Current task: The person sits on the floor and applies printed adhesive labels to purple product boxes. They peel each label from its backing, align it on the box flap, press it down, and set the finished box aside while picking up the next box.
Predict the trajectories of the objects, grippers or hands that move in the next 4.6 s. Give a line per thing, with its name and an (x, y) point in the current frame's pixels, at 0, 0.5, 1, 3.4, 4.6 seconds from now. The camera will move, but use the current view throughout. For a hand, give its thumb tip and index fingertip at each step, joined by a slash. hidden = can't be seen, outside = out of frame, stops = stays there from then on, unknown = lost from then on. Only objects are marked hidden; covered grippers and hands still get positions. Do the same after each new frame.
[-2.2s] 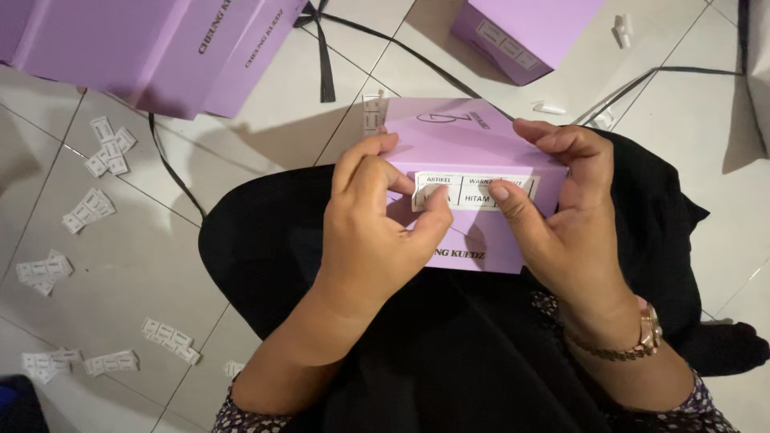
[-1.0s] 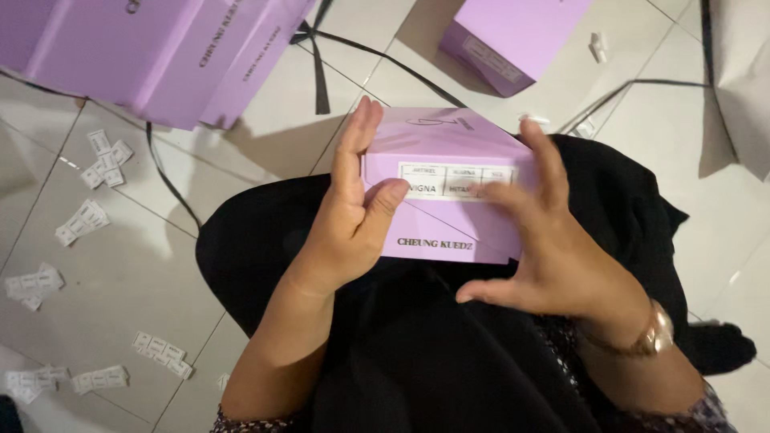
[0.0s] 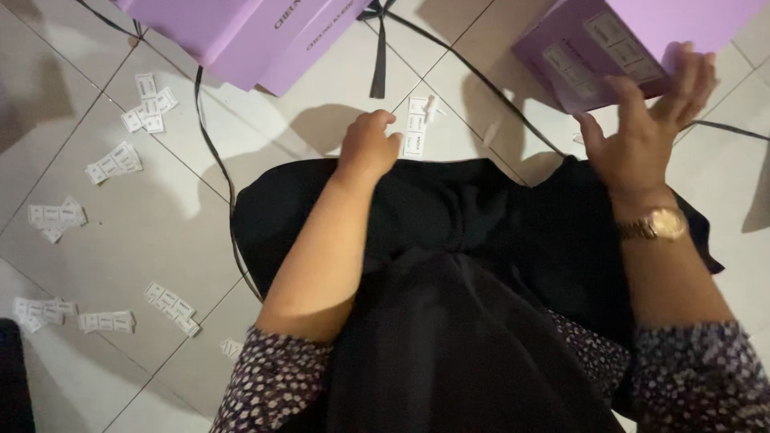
purple shoe box: (659, 42) (670, 4) stops
purple shoe box: hidden hidden hidden (594, 71) (562, 106)
white printed label: (415, 130) (415, 130) (415, 130) hidden (380, 122)
left hand: (401, 135)/(392, 119) (397, 126)/(393, 123) (396, 137)/(387, 126) (395, 109)/(395, 110) (378, 125)/(369, 117)
right hand: (587, 123)/(611, 104) outside/(562, 401) outside (628, 228)/outside (573, 188)/(631, 111)

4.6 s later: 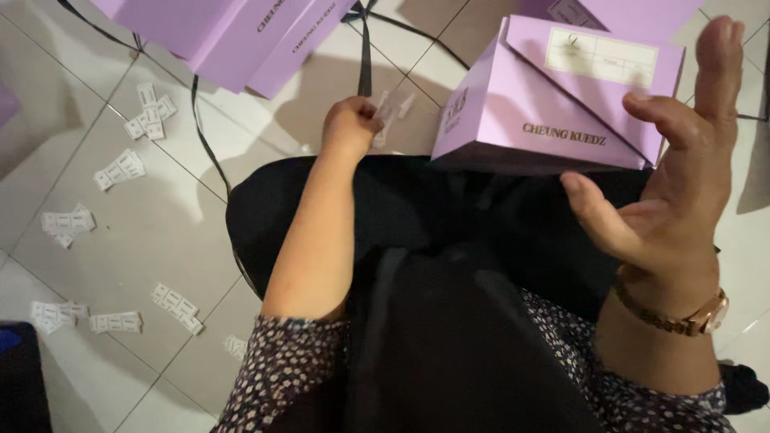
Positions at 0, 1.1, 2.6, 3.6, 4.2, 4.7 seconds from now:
purple shoe box: (559, 96) (582, 96) stops
white printed label: (385, 118) (549, 83) (529, 87) (496, 98) (504, 92) (518, 79)
left hand: (383, 122)/(375, 114) (466, 119)/(476, 116) (464, 133)/(476, 130) (490, 142)/(489, 134) (349, 147)/(353, 151) (252, 149)/(234, 147)
right hand: (570, 180)/(626, 100) (613, 59)/(684, 16) (567, 59)/(642, 9) (518, 131)/(521, 121) (593, 68)/(590, 83) (578, 82)/(575, 95)

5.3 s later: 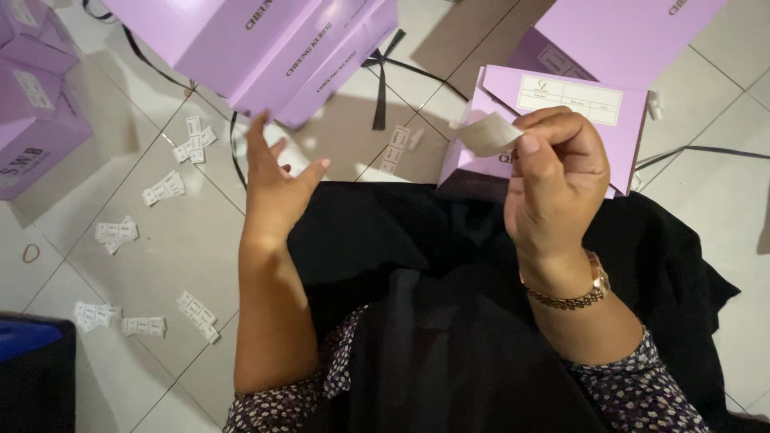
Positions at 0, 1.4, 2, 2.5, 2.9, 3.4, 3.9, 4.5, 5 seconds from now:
purple shoe box: (547, 132) (547, 132) (547, 132) (547, 132) (547, 132) (546, 156) (534, 185) stops
white printed label: (487, 135) (563, 108) (590, 101) (587, 106) (588, 99) (549, 137) (535, 183) stops
left hand: (315, 157)/(274, 121) (512, 112)/(508, 98) (539, 78)/(537, 80) (540, 84)/(537, 53) (539, 71)/(527, 29) (506, 115)/(485, 85) (490, 162)/(472, 136) (489, 162)/(466, 143) (493, 158)/(468, 141)
right hand: (534, 134)/(533, 143) (631, 117)/(639, 110) (666, 100)/(668, 106) (661, 106)/(661, 107) (654, 102)/(656, 115) (609, 133)/(613, 133) (595, 176)/(601, 191) (589, 179)/(591, 194) (592, 174)/(594, 193)

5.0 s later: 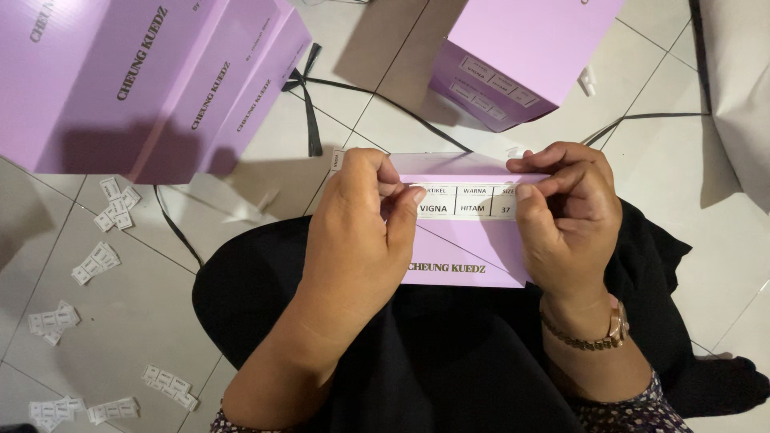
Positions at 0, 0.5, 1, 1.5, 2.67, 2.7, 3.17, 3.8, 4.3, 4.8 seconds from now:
purple shoe box: (464, 221) (464, 221) (462, 220) (458, 222) (454, 227) (453, 226) (439, 232) (672, 39) (581, 26) (581, 26)
purple shoe box: (82, 75) (82, 75) (82, 75) (82, 75) (82, 75) (82, 75) (82, 75) (82, 75) (82, 75) (133, 115)
white printed label: (469, 202) (469, 199) (465, 198) (463, 202) (465, 205) (466, 204) (455, 210) (754, 23) (544, 41) (544, 41)
left hand: (421, 190)/(391, 179) (420, 188)/(393, 177) (422, 187)/(392, 176) (400, 195)/(363, 167) (415, 194)/(391, 171) (410, 190)/(392, 169) (346, 174)/(355, 148) (277, 157)/(253, 142) (72, 179)/(36, 170) outside
right hand: (527, 183)/(532, 203) (521, 182)/(532, 198) (514, 185)/(533, 199) (514, 189)/(532, 199) (498, 203)/(531, 172) (500, 200)/(529, 173) (470, 293)/(480, 220) (599, 114)/(713, 58) (558, 109)/(596, 59) (262, 125)/(290, 54)

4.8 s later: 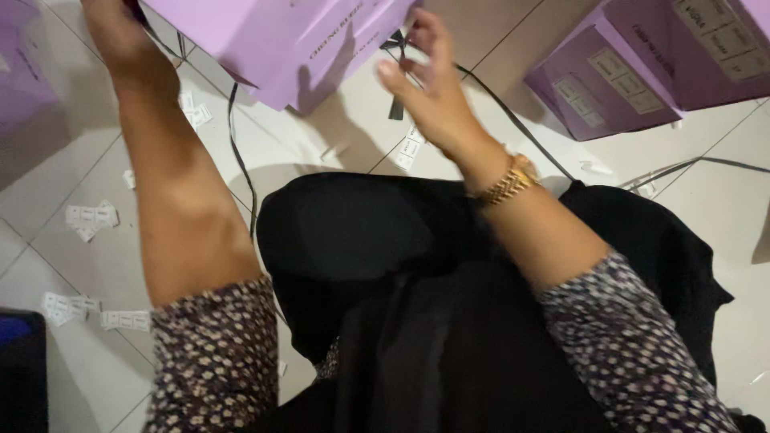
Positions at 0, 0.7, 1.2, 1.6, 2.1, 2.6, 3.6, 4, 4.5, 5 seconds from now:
purple shoe box: (247, 34) (525, 114) (577, 141) (585, 127) (581, 135) (571, 129) (609, 125) stops
white printed label: (410, 148) (410, 148) (410, 148) (410, 148) (421, 131) (417, 129) outside outside outside outside
left hand: outside (384, 203)/(335, 91) (463, 177)/(478, 135) (413, 140)/(403, 132) (401, 140)/(385, 123) (401, 140)/(382, 124) (522, 94)/(524, 89) (573, 114)/(588, 91) (578, 169)/(591, 122) (558, 143)/(550, 143)
right hand: (383, 73)/(420, 12) (644, 164)/(608, 95) (605, 176)/(649, 126) (638, 157)/(647, 133) (607, 174)/(721, 129) (599, 167)/(677, 122) (651, 106)/(698, 6) (686, 83)/(750, 36) (665, 125)/(656, 105) (638, 152)/(679, 138)

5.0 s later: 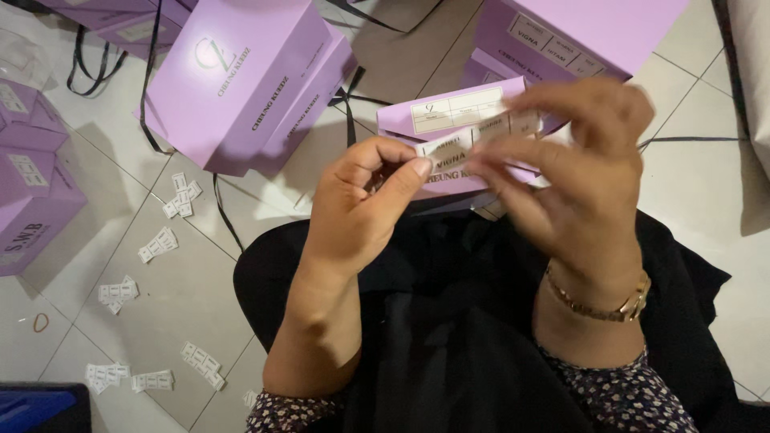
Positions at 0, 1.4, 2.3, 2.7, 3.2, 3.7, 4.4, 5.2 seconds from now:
white printed label: hidden hidden hidden hidden (392, 147) (449, 122) hidden (386, 115)
left hand: (423, 168)/(421, 169) (406, 176)/(412, 173) (405, 173)/(403, 165) (412, 183)/(404, 171) (360, 237)/(352, 227) (312, 208)/(291, 197) (398, 167)/(404, 158) (402, 140)/(397, 130)
right hand: (470, 166)/(486, 150) (422, 162)/(414, 157) (423, 182)/(419, 167) (435, 166)/(442, 167) (504, 123)/(502, 135) (529, 108)/(526, 120) (397, 188)/(405, 182) (510, 105)/(514, 107)

